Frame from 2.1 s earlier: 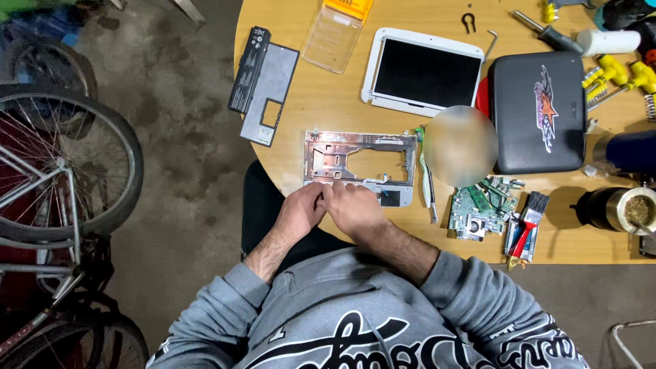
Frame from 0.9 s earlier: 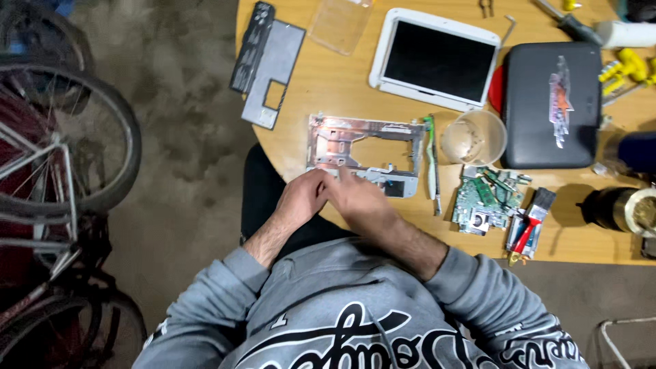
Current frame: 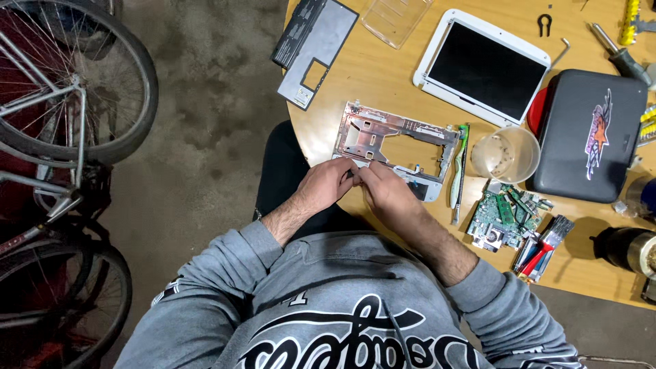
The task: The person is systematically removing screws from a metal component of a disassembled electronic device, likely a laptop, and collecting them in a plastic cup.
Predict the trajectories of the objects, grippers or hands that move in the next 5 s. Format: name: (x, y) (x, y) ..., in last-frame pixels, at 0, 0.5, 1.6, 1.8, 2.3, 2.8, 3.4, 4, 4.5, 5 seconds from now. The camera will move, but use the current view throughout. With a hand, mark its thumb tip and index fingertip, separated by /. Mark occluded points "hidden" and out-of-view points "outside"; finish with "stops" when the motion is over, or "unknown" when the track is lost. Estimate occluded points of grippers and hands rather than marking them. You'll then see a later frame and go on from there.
orange-handled screwdriver: hidden hidden (410, 206) (418, 207) (517, 195) (493, 198) (465, 201) (448, 210) (446, 205) (452, 188)
left hand: (354, 181)/(355, 176) (354, 181)/(355, 174) (354, 183)/(354, 176) (352, 183)/(353, 175) (352, 181)/(352, 175) (354, 180)/(354, 175) (312, 146)/(320, 148) (347, 174)/(348, 166) (361, 183)/(365, 163) (385, 188)/(389, 173)
right hand: (360, 181)/(361, 180) (366, 180)/(368, 175) (390, 206)/(397, 203) (411, 215)/(418, 215) (498, 181)/(498, 176) (510, 169)/(507, 164) (449, 208)/(464, 187) (439, 208)/(443, 195) (435, 200)/(440, 193) (406, 181)/(408, 178)

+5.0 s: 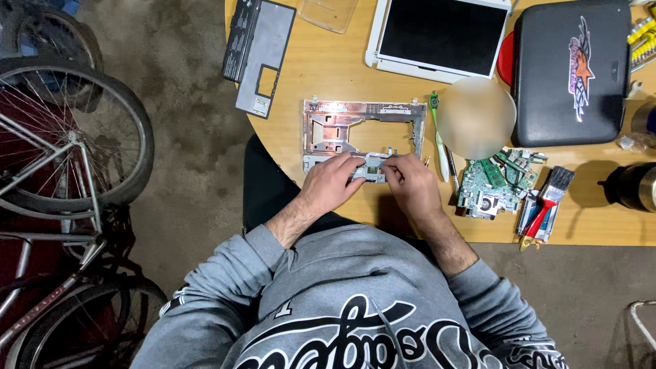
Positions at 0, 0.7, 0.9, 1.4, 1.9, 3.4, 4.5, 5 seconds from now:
orange-handled screwdriver: (427, 163) (427, 163) (427, 163) (427, 163) hidden (414, 143) (404, 133) (402, 135)
left hand: (362, 179)/(363, 163) (359, 180)/(362, 174) (361, 178)/(361, 175) (358, 186)/(362, 177) (358, 193)/(362, 181) (353, 182)/(354, 180) stops
right hand: (384, 167)/(385, 163) (384, 177)/(383, 175) (384, 177)/(382, 174) (381, 183)/(382, 181) (399, 183)/(401, 163) (400, 152)/(417, 130) (386, 141)/(403, 130) (382, 144)/(401, 131)

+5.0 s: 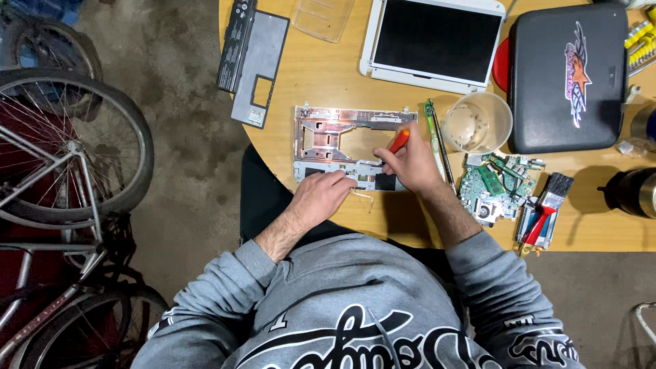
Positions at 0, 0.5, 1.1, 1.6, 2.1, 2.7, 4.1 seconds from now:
orange-handled screwdriver: (398, 142) (400, 135) (400, 135) (399, 136) (405, 141) (387, 185) hidden
left hand: (350, 187)/(351, 186) (350, 188)/(351, 186) (351, 187)/(356, 166) stops
right hand: (378, 152)/(397, 139) (381, 145)/(398, 133) (380, 145)/(396, 131) (380, 146)/(395, 132) (387, 143)/(401, 136) (372, 190)/(384, 180) (365, 188)/(371, 186)

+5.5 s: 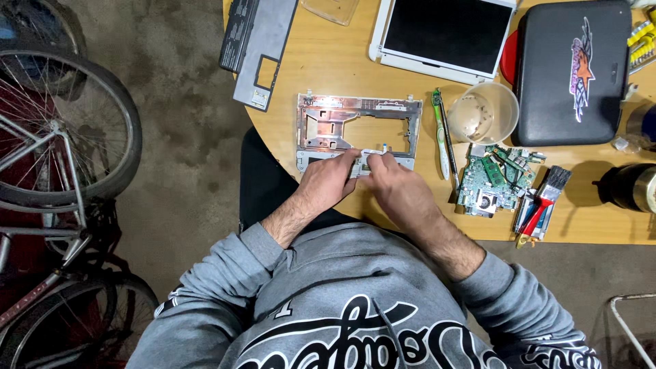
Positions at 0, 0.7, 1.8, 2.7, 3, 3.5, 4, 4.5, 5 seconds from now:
orange-handled screwdriver: hidden hidden (394, 183) (390, 184) (419, 187) (503, 148) (475, 155) (447, 163) (420, 171)
left hand: (352, 180)/(357, 155) (360, 177)/(359, 172) (359, 179)/(359, 174) (357, 179)/(360, 175) (362, 180)/(365, 177) (369, 180)/(371, 179) (367, 180)/(369, 177) (348, 178)/(346, 161) (347, 181)/(351, 160)
right hand: (373, 174)/(370, 167) (374, 173)/(375, 167) (389, 190)/(385, 181) (386, 190)/(391, 182) (417, 193)/(419, 168) (490, 139)/(493, 139) (491, 132)/(494, 127) (437, 181)/(426, 156) (406, 171)/(420, 155)

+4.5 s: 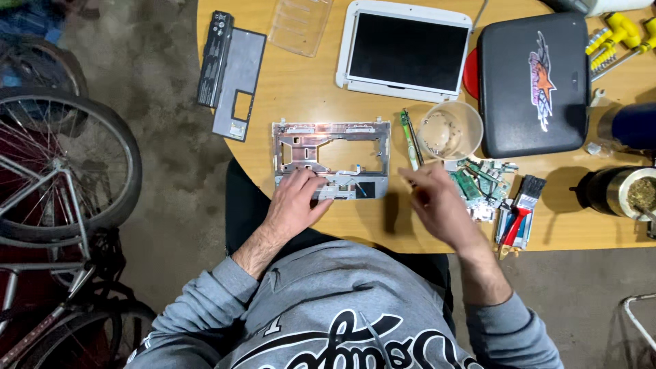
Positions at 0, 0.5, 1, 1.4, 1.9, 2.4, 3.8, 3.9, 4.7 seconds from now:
orange-handled screwdriver: (422, 179) (394, 189) (386, 167) (372, 161) (391, 154) (379, 184) (386, 182) (386, 182) (396, 184)
left hand: (329, 199)/(325, 183) (329, 202)/(331, 181) (337, 201)/(335, 193) (336, 200)/(334, 191) (336, 200)/(337, 177) (336, 200)/(337, 183) (306, 199)/(316, 180) (310, 203)/(318, 178) (314, 203)/(322, 181)
right hand: (414, 197)/(400, 174) (383, 189)/(394, 173) (377, 171)/(390, 157) (363, 170)/(367, 159) (377, 159)/(388, 138) (372, 199)/(376, 177) (379, 187)/(377, 176) (378, 187)/(377, 176) (397, 189)/(397, 168)

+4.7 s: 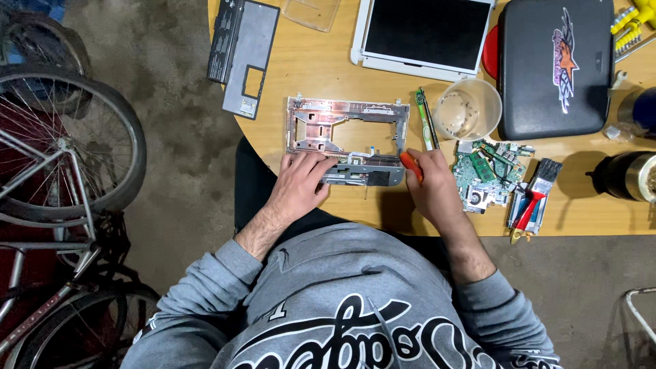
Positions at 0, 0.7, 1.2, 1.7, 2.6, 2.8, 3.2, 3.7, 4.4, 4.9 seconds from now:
gray metal bracket with black pads: (346, 172) (345, 179) (345, 187) (341, 190) (341, 194) (342, 195) (341, 192) (341, 186) (342, 190) (340, 193)
left hand: (325, 183)/(335, 160) (326, 188)/(337, 164) (325, 195)/(338, 172) (324, 190)/(333, 174) (342, 203)/(344, 180) (344, 202)/(344, 179) (341, 200)/(334, 183) (338, 192)/(332, 194) (339, 195)/(329, 197) (341, 199)/(327, 193)
right hand: (409, 171)/(410, 150) (365, 179)/(365, 168) (378, 191)/(375, 176) (370, 199)/(367, 194) (365, 204)/(364, 198) (365, 204)/(364, 199) (366, 202)/(365, 197) (365, 197)/(363, 193) (362, 201)/(359, 195) (360, 204)/(357, 199)

